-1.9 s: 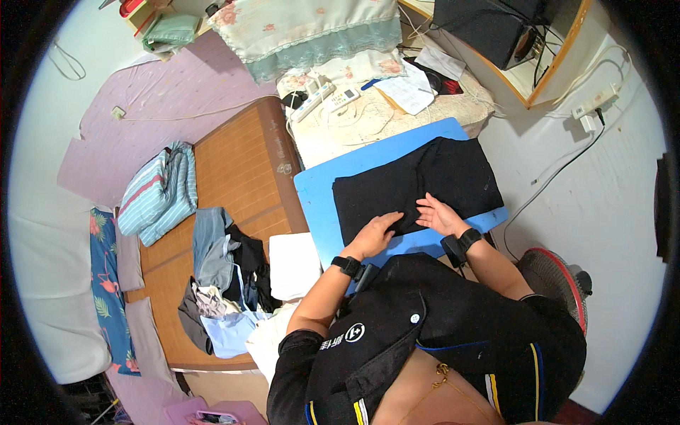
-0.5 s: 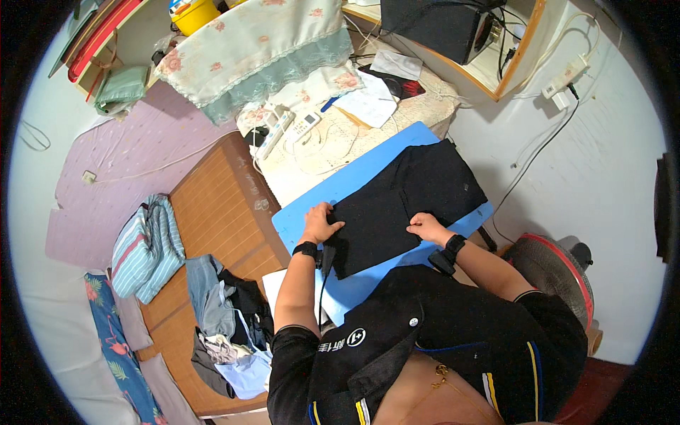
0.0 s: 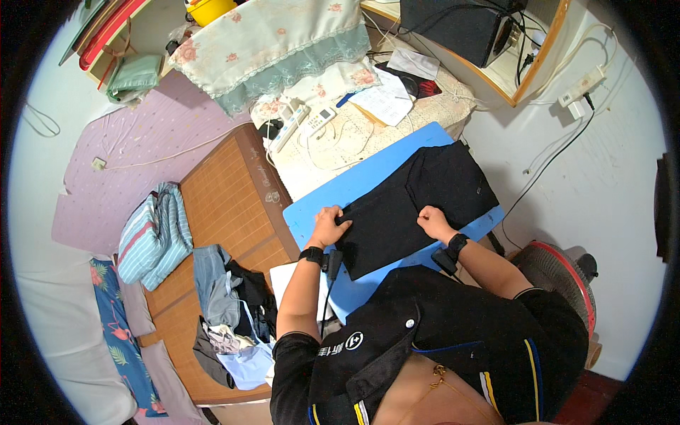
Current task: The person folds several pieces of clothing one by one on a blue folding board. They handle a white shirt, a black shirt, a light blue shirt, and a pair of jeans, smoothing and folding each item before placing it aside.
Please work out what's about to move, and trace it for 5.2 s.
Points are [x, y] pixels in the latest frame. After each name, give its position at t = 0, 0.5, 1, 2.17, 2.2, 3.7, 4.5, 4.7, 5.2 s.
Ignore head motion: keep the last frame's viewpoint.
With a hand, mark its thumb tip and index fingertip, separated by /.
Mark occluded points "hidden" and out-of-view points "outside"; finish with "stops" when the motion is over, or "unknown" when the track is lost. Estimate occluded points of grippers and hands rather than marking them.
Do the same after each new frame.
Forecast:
black garment: [409, 207] [400, 209] [399, 212] [395, 208] [395, 208] [358, 233] [352, 246] [354, 253] [341, 262]
left hand: [351, 225]/[341, 218] [323, 234]/[313, 224] [310, 228]/[306, 223] [403, 236]/[388, 207] [406, 234]/[391, 205] [343, 247]/[337, 255] [317, 260]/[314, 255] [322, 249]/[314, 241] [356, 275]/[331, 257]
right hand: [417, 219]/[423, 219] [397, 229]/[402, 228] [402, 236]/[405, 231] [452, 190]/[444, 174] [450, 189]/[442, 171] [403, 203]/[408, 199] [397, 258]/[404, 254] [391, 272]/[401, 269] [347, 245]/[334, 226]

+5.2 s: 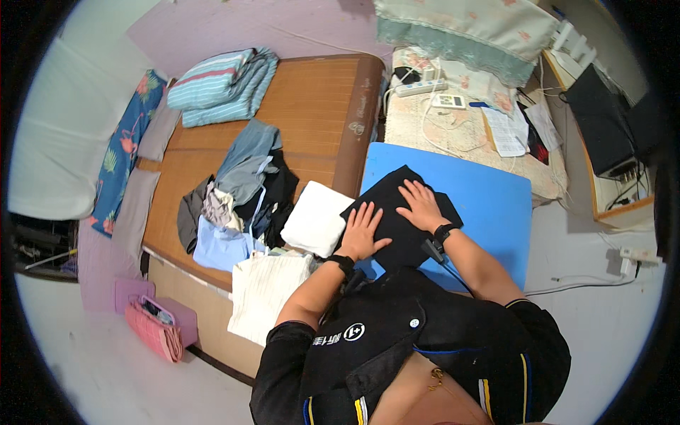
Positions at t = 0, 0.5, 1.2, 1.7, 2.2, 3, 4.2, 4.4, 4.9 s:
black garment: [397, 218] [395, 221] [284, 206] [293, 215] [273, 217] [320, 223] stops
light blue shirt: [223, 244] [223, 244] [223, 244] [223, 244] [223, 244] [217, 248] [302, 166] [406, 182] [431, 214]
left hand: [389, 239]/[381, 209] [364, 232]/[358, 225] [286, 213]/[291, 212] [302, 233]/[309, 236] [279, 228]/[283, 228] [227, 260]/[230, 257] [291, 184]/[294, 179] [409, 217]/[414, 210] [386, 201]/[377, 187]
right hand: [401, 210]/[402, 187] [424, 205]/[438, 195] [330, 184]/[337, 178] [328, 198]/[332, 190] [315, 219]/[318, 218] [243, 241]/[237, 242] [398, 123]/[389, 117] [517, 161]/[508, 155] [497, 223]/[506, 216]

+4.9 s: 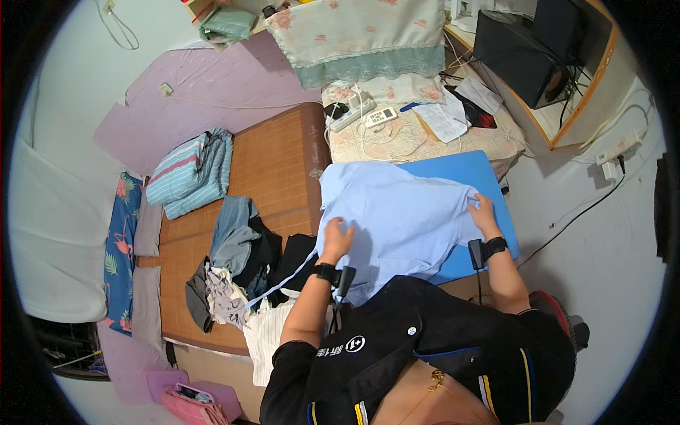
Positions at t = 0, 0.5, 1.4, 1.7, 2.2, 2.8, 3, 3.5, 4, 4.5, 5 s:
light blue shirt: [395, 223] [399, 224] [421, 218] [423, 213] [420, 212] [412, 206] [407, 209] [402, 215] [415, 219] [396, 214] [403, 211]
left hand: [353, 227]/[341, 219] [331, 243]/[326, 243] [367, 246]/[358, 239] [363, 241]/[356, 245] [363, 243]/[357, 228] [376, 258]/[371, 233] [376, 258]/[372, 232] [376, 259]/[372, 233] [330, 232]/[326, 231] [321, 220]/[330, 229] [310, 200]/[303, 190]
right hand: [467, 205]/[474, 194] [444, 247]/[457, 259] [474, 229]/[492, 220] [478, 228]/[479, 221] [494, 204]/[488, 211] [478, 176]/[479, 172] [435, 219]/[435, 215] [430, 196]/[439, 193] [522, 163]/[516, 164] [410, 187]/[411, 179] [453, 220]/[459, 204]

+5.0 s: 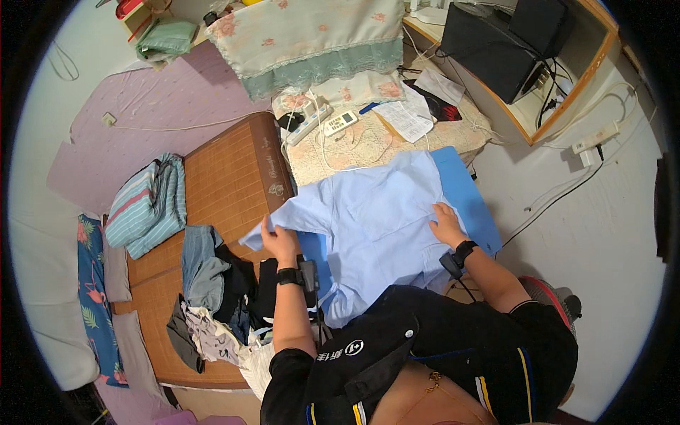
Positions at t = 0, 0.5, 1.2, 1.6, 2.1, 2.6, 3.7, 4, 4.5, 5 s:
light blue shirt: [380, 225] [385, 224] [391, 237] [390, 236] [390, 240] [387, 236] [390, 215] [392, 199] [399, 240] [394, 251]
left hand: [277, 228]/[267, 218] [388, 248]/[394, 229] [341, 254]/[336, 232] [332, 268]/[319, 257] [332, 312]/[326, 314] [315, 219]/[307, 224] [300, 179]/[306, 181] [293, 176]/[298, 173] [319, 262]/[326, 262] [340, 289]/[337, 287]
right hand: [429, 222]/[433, 204] [431, 224]/[434, 210] [458, 264]/[463, 257] [445, 219]/[450, 206] [442, 208]/[444, 204] [426, 176]/[432, 171] [423, 136]/[422, 140] [433, 118]/[426, 117] [462, 199]/[456, 199] [457, 243]/[461, 241]

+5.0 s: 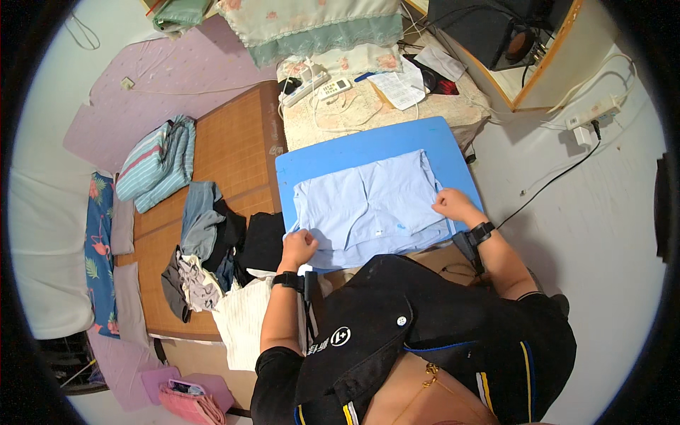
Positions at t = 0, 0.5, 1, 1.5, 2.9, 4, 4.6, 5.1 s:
light blue shirt: [368, 209] [368, 208] [370, 206] [373, 206] [364, 211] [360, 130] [354, 187] [362, 165]
left hand: [312, 240]/[310, 238] [349, 249]/[340, 222] [345, 249]/[337, 221] [309, 211]/[302, 206] [294, 192]/[279, 187] [271, 153]/[260, 159] [349, 196]/[343, 193] [274, 182]/[276, 182]
right hand: [435, 211]/[440, 211] [434, 215]/[439, 200] [468, 203]/[470, 200] [453, 185]/[458, 180] [420, 168]/[432, 154] [443, 103]/[439, 98] [366, 179]/[364, 166] [434, 128]/[427, 123]

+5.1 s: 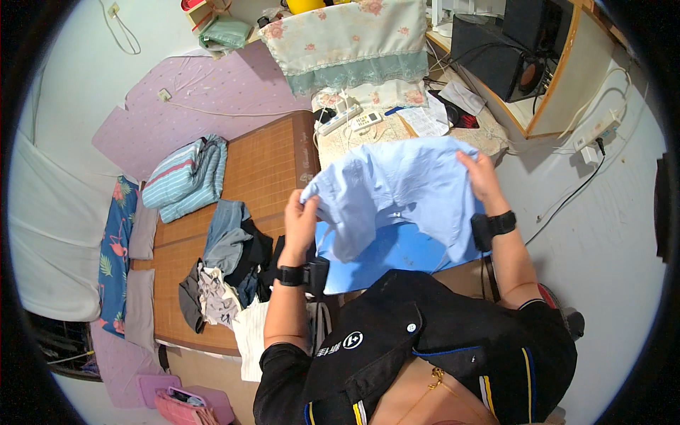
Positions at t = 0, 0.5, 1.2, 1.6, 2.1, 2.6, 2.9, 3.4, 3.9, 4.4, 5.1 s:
light blue shirt: [395, 186] [429, 178] [374, 221] [376, 223] [379, 234] [378, 235] [379, 231] [381, 223] [392, 208] [405, 139] [421, 158]
left hand: [316, 196]/[317, 197] [368, 204]/[371, 204] [345, 261]/[340, 259] [345, 231]/[350, 225] [336, 245]/[342, 250] [357, 276]/[355, 283] [355, 269]/[349, 272] [359, 254]/[351, 252] [345, 213]/[333, 181] [348, 130]/[350, 123] [388, 205]/[389, 198]
right hand: [457, 155]/[452, 150] [481, 98]/[478, 90] [339, 166]/[332, 165] [359, 217]/[354, 215] [368, 274]/[363, 275] [369, 282]/[366, 280] [382, 276]/[373, 259] [394, 270]/[390, 237] [416, 185]/[410, 175] [456, 109]/[448, 96] [466, 103]/[457, 96]

